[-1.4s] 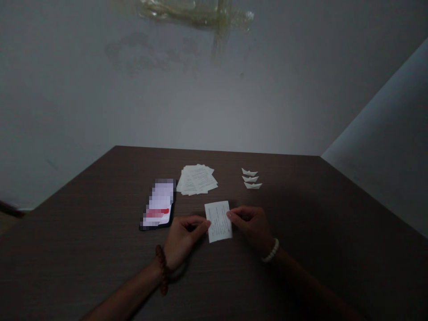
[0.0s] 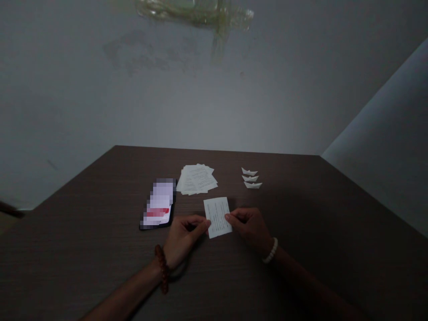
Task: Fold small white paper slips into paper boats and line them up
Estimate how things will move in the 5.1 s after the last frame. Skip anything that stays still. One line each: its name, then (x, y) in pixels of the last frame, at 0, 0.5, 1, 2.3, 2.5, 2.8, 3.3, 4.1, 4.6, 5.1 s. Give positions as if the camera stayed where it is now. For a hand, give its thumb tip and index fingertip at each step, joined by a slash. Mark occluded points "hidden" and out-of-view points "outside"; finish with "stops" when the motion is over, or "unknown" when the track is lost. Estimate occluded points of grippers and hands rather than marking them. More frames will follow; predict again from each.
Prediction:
white printed paper slip: (218, 218) (216, 214) (217, 213) (217, 231) (222, 237) (222, 238) (224, 235) stops
left hand: (211, 222)/(211, 232) (210, 220)/(208, 234) (212, 221)/(211, 233) (209, 219)/(210, 230) (210, 221)/(210, 228) (209, 221)/(211, 228) (210, 234)/(205, 243) (211, 238)/(214, 219) stops
right hand: (226, 217)/(225, 224) (226, 217)/(229, 229) (225, 216)/(226, 224) (223, 218)/(222, 222) (223, 220)/(221, 224) (224, 220)/(221, 222) (222, 224)/(221, 219) (222, 224)/(218, 222) (224, 229)/(216, 229) (234, 229)/(226, 231)

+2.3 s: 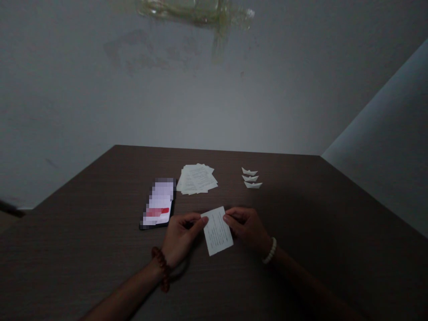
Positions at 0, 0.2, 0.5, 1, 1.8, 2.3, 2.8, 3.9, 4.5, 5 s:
left hand: (209, 218)/(210, 229) (210, 220)/(210, 228) (209, 221)/(210, 228) (210, 233)/(205, 242) (211, 237)/(214, 219) stops
right hand: (223, 218)/(222, 222) (223, 220)/(221, 224) (224, 219)/(221, 221) (222, 224)/(221, 219) (222, 223)/(218, 222) (224, 229)/(215, 228) (234, 229)/(226, 231) (248, 231)/(240, 230) (242, 234)/(232, 232) (241, 233)/(232, 231)

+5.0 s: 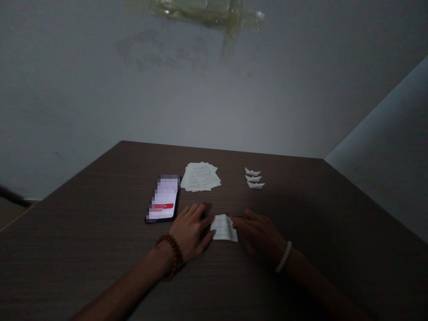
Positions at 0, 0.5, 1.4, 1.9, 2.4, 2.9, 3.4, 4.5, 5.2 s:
left hand: (213, 231)/(215, 219) (214, 231)/(216, 220) (213, 230)/(214, 219) (223, 245)/(233, 227) (215, 238)/(217, 222) (224, 245)/(230, 226) (215, 236)/(218, 223) (217, 235)/(217, 221) (217, 235)/(219, 217)
right hand: (242, 231)/(234, 229) (231, 231)/(220, 228) (243, 233)/(234, 227) (240, 235)/(231, 231) (239, 235)/(230, 230) (239, 235)/(229, 230) (239, 239)/(227, 231) (232, 230)/(230, 218) (228, 230)/(225, 217)

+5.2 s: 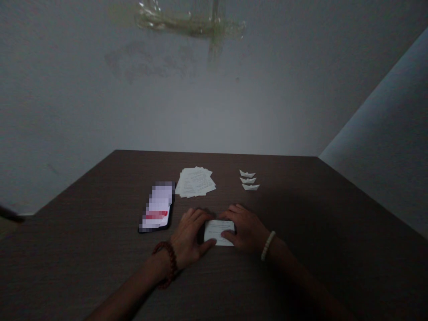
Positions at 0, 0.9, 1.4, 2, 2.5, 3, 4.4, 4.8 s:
white printed paper slip: (219, 233) (218, 215) (215, 219) (216, 227) (215, 229) (214, 227) (215, 233) (215, 233)
left hand: (213, 240)/(214, 222) (210, 222)/(211, 220) (204, 220)/(205, 220) (203, 221)/(208, 223) (202, 220)/(210, 225) (209, 238)/(216, 234) (209, 224)/(207, 224) (210, 224)/(208, 227)
right hand: (225, 235)/(221, 222) (225, 212)/(228, 213) (224, 218)/(226, 217) (227, 219)/(223, 217) (222, 222)/(221, 222) (221, 220)/(220, 220) (218, 226)/(214, 229) (217, 225)/(216, 233)

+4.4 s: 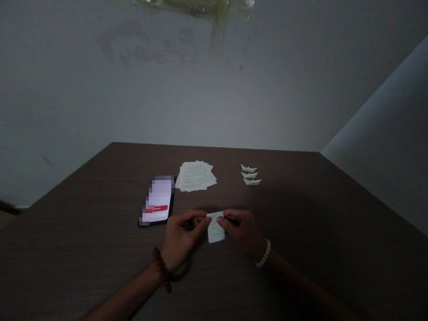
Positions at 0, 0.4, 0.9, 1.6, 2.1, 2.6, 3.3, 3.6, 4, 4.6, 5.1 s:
white printed paper slip: (215, 227) (216, 228) (217, 229) (218, 236) (216, 235) (217, 236) (215, 241) (216, 239) (216, 236) (217, 231) (214, 228)
left hand: (210, 219)/(208, 219) (211, 218)/(209, 221) (210, 219)/(209, 223) (212, 224)/(218, 227) (210, 223)/(214, 230) (212, 223)/(214, 231) (214, 227)/(215, 232) (211, 224)/(213, 231) (210, 224)/(211, 228) (211, 222)/(211, 223) (206, 218)/(209, 221)
right hand: (218, 220)/(214, 224) (218, 219)/(217, 228) (218, 220)/(218, 228) (216, 225)/(217, 227) (220, 224)/(222, 226) (220, 224)/(223, 226) (217, 228)/(217, 230) (218, 225)/(219, 229) (219, 223)/(218, 226) (220, 218)/(219, 223) (218, 217)/(218, 220)

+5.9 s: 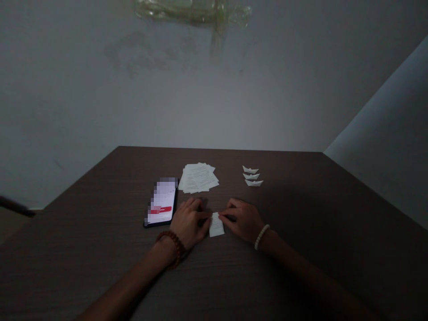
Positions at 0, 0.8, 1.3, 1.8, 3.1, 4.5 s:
right hand: (220, 218)/(219, 215) (221, 215)/(221, 215) (222, 216)/(222, 216) (224, 218)/(222, 217) (225, 231)/(223, 217) (225, 234)/(219, 214)

